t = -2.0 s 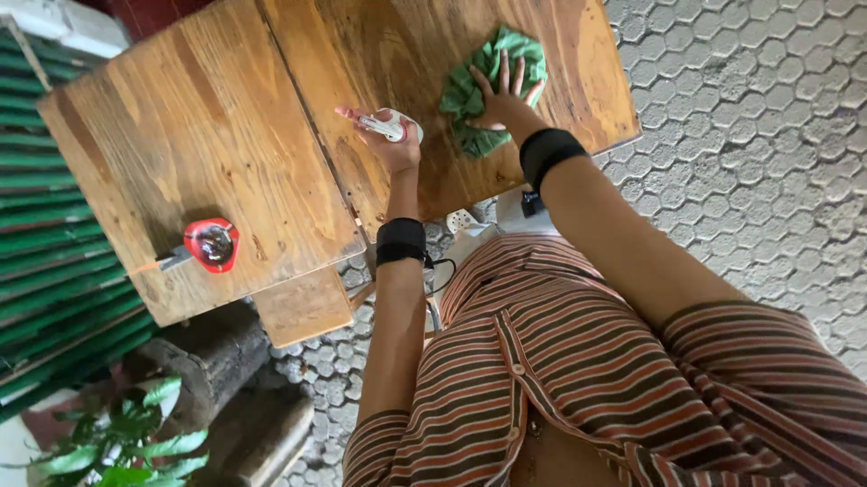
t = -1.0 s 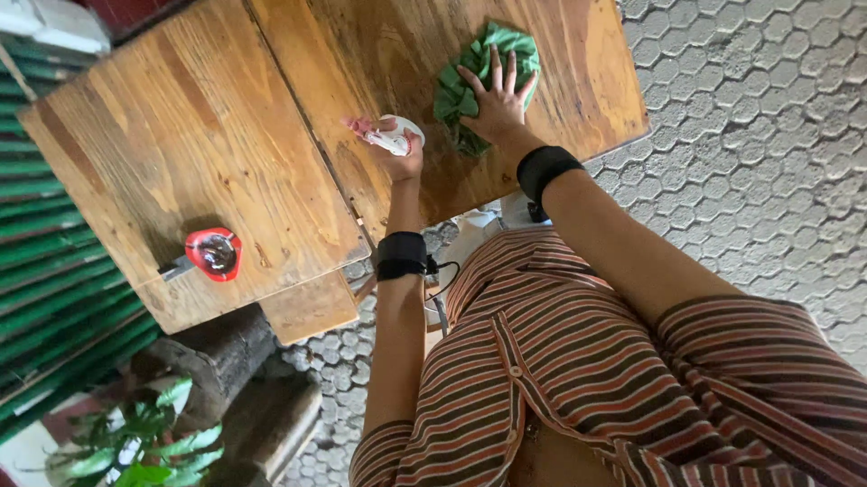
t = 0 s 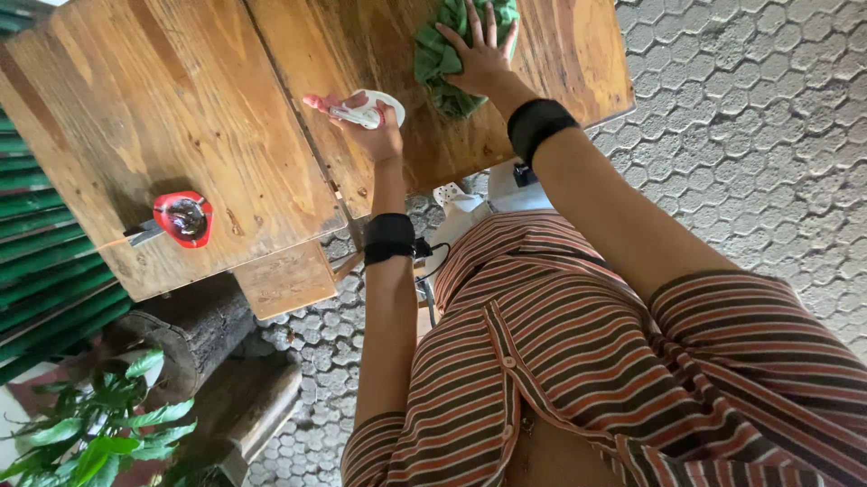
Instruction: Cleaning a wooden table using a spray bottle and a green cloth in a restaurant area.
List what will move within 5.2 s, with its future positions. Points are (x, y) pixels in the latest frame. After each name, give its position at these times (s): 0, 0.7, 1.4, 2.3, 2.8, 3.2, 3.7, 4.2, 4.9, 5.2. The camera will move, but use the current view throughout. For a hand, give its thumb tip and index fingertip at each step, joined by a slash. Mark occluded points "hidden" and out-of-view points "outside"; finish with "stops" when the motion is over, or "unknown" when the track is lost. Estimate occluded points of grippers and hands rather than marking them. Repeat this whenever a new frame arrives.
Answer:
green cloth: (462, 46) (471, 76) (463, 52) (469, 31) (460, 47) (434, 65) (359, 42) (302, 5) (345, 74) (378, 93)
white spray bottle with pink nozzle: (363, 111) (364, 122) (376, 136) (378, 118) (346, 116) (320, 122) (297, 141) (258, 156) (252, 158) (265, 140)
left hand: (381, 103)/(330, 94) (379, 111)/(331, 100) (397, 130)/(333, 129) (394, 105)/(346, 107) (373, 115)/(307, 87) (344, 123)/(273, 97) (321, 129)/(290, 127) (273, 144)/(227, 149) (271, 151)/(208, 153) (280, 135)/(225, 129)
right hand: (443, 79)/(439, 23) (450, 114)/(448, 56) (439, 95)/(436, 33) (445, 74)/(442, 10) (431, 87)/(439, 25) (397, 94)/(416, 37) (320, 65)/(336, 1) (272, 45)/outside (334, 115)/(317, 55) (369, 134)/(353, 80)

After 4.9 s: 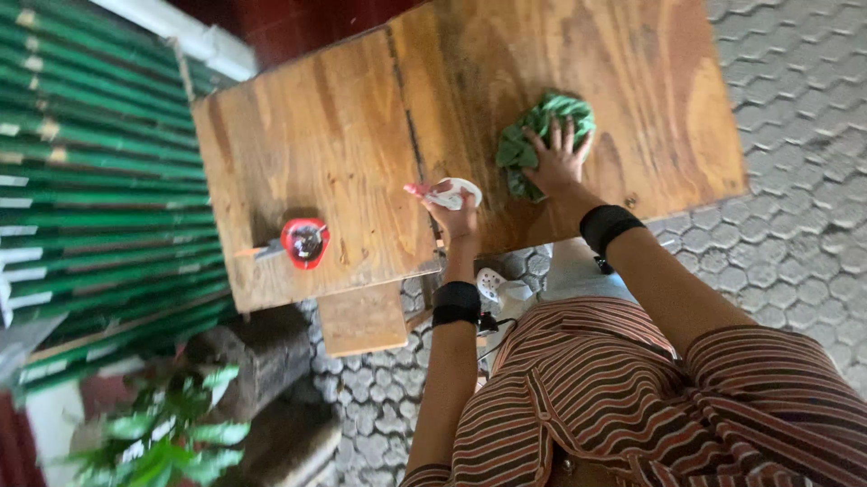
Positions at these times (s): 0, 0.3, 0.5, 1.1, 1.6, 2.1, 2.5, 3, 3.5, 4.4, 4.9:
green cloth: (543, 141) (563, 160) (574, 165) (583, 163) (589, 150) (592, 154) (602, 140) (621, 137) (643, 130) (635, 76) (645, 120)
white spray bottle with pink nozzle: (448, 193) (460, 181) (466, 165) (483, 153) (485, 173) (487, 165) (506, 141) (501, 118) (525, 141) stops
left hand: (464, 191)/(416, 183) (472, 180)/(434, 168) (476, 162)/(439, 149) (498, 151)/(451, 133) (500, 162)/(464, 156) (500, 156)/(472, 153) (522, 137)/(476, 117) (521, 119)/(476, 95) (552, 136)/(515, 117) (516, 131)/(518, 132) (548, 128)/(520, 120)
right hand: (521, 171)/(526, 124) (543, 191)/(546, 146) (554, 195)/(557, 149) (565, 193)/(563, 146) (580, 185)/(565, 143) (585, 184)/(571, 141) (591, 171)/(579, 130) (593, 169)/(615, 116) (602, 163)/(644, 94) (596, 117)/(641, 38) (609, 146)/(636, 94)

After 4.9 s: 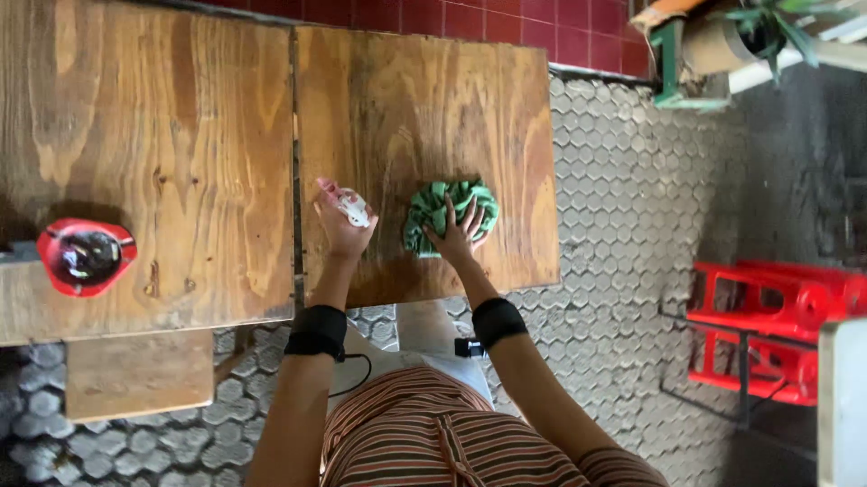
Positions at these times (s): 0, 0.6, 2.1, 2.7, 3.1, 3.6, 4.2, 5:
green cloth: (450, 216) (429, 243) (412, 203) (406, 244) (404, 227) (410, 158) (401, 139) (382, 265)
white spray bottle with pink nozzle: (349, 207) (333, 211) (284, 215) (252, 200) (243, 202) (264, 210) (224, 207) (202, 208)
left hand: (371, 205)/(345, 187) (358, 218)/(324, 187) (312, 219)/(270, 199) (282, 205)/(228, 170) (272, 208)/(232, 177) (288, 217)/(262, 189) (250, 211)/(193, 184) (228, 218)/(181, 175)
right hand: (420, 229)/(447, 193) (395, 257)/(431, 215) (388, 219)/(407, 185) (376, 253)/(405, 224) (365, 231)/(411, 204) (371, 163)/(421, 134) (368, 148)/(407, 120) (350, 260)/(394, 249)

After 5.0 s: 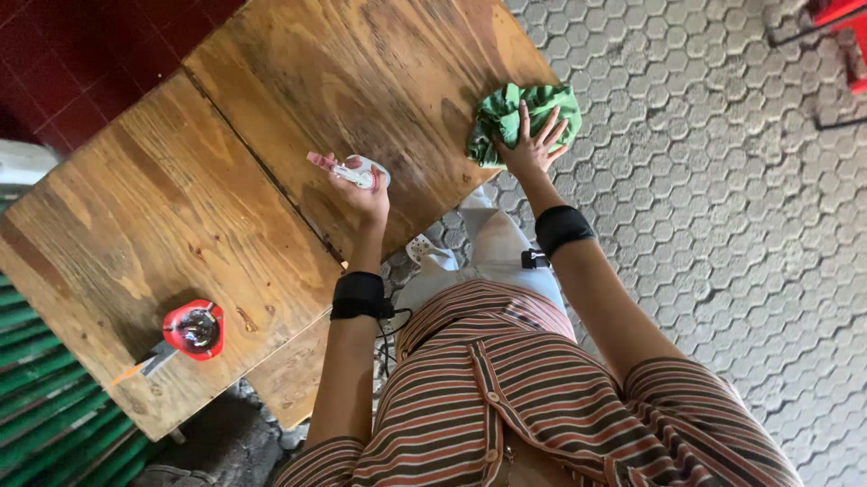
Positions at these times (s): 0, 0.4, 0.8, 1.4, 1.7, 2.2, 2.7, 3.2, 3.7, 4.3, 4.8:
green cloth: (523, 123) (506, 157) (439, 147) (396, 81) (376, 50) (388, 70) (446, 121) (446, 127) (430, 89) outside (365, 26)
white spray bottle with pink nozzle: (356, 172) (370, 188) (364, 214) (387, 215) (390, 212) (377, 214) (363, 190) (345, 171) (344, 179) (351, 190) (337, 197)
left hand: (378, 168)/(326, 155) (391, 189)/(351, 172) (387, 215)/(347, 194) (408, 208)/(372, 201) (408, 202)/(370, 205) (397, 205)/(365, 205) (383, 188)/(328, 175) (368, 169)/(322, 150) (365, 178)/(320, 157) (371, 185)/(330, 180) (357, 188)/(319, 192)
right hand: (491, 140)/(524, 100) (467, 185)/(501, 136) (402, 184)/(423, 123) (364, 130)/(377, 55) (345, 99)/(357, 25) (368, 104)/(361, 53) (424, 156)/(425, 109) (422, 161)/(428, 111) (385, 120)/(421, 57) (339, 51)/outside (348, 55)/(345, 8)

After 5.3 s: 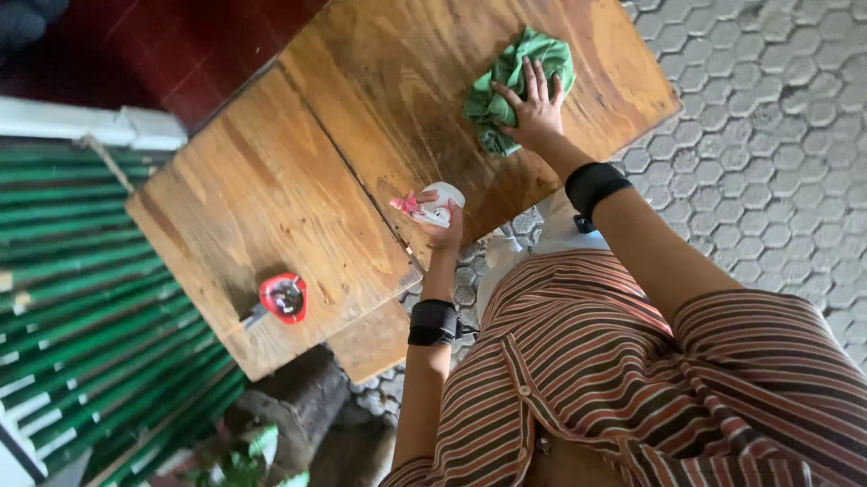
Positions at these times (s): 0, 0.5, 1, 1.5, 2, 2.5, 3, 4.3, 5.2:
green cloth: (518, 89) (531, 120) (536, 108) (507, 24) (468, 0) (508, 29) (553, 87) (468, 105) hidden
white spray bottle with pink nozzle: (435, 204) (419, 191) (411, 192) (403, 186) (399, 186) (398, 180) (411, 184) (448, 223) (430, 257)
left hand: (453, 201)/(412, 190) (439, 190)/(386, 175) (429, 190)/(383, 173) (423, 184)/(380, 173) (414, 184)/(354, 194) (414, 177)/(353, 175) (431, 183)/(382, 169) (471, 220)/(433, 209) (454, 250)/(415, 250)
right hand: (496, 127)/(492, 80) (505, 156)/(508, 112) (490, 133)/(519, 84) (463, 48)/outside (444, 24)/outside (485, 67)/(482, 12) (523, 114)/(538, 68) (431, 156)/(449, 79) unknown

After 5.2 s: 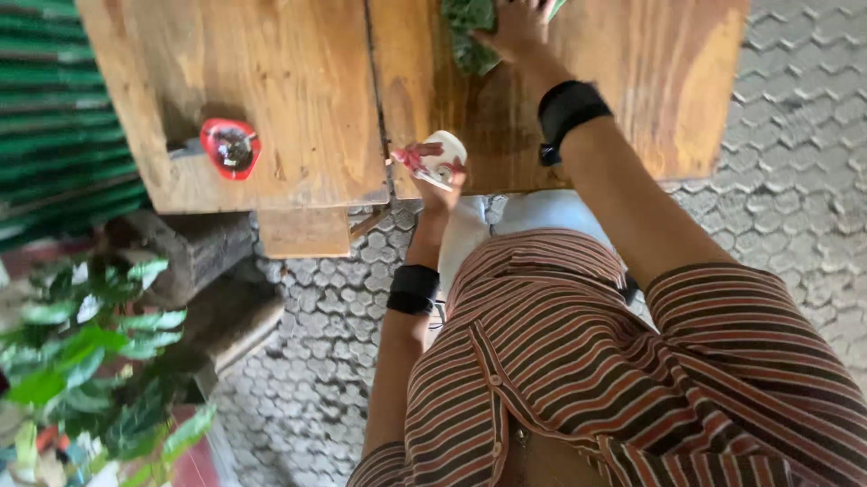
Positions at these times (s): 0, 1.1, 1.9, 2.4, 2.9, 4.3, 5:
green cloth: hidden (504, 74) (502, 44) (498, 14) outside (522, 41) outside
white spray bottle with pink nozzle: (435, 160) (406, 111) (396, 115) (400, 83) (405, 65) (392, 57) (391, 48)
left hand: (462, 165)/(424, 144) (428, 125)/(385, 71) (420, 126)/(388, 80) (422, 90)/(357, 49) (427, 69)/(357, 44) (411, 69)/(354, 12) (412, 49)/(345, 27)

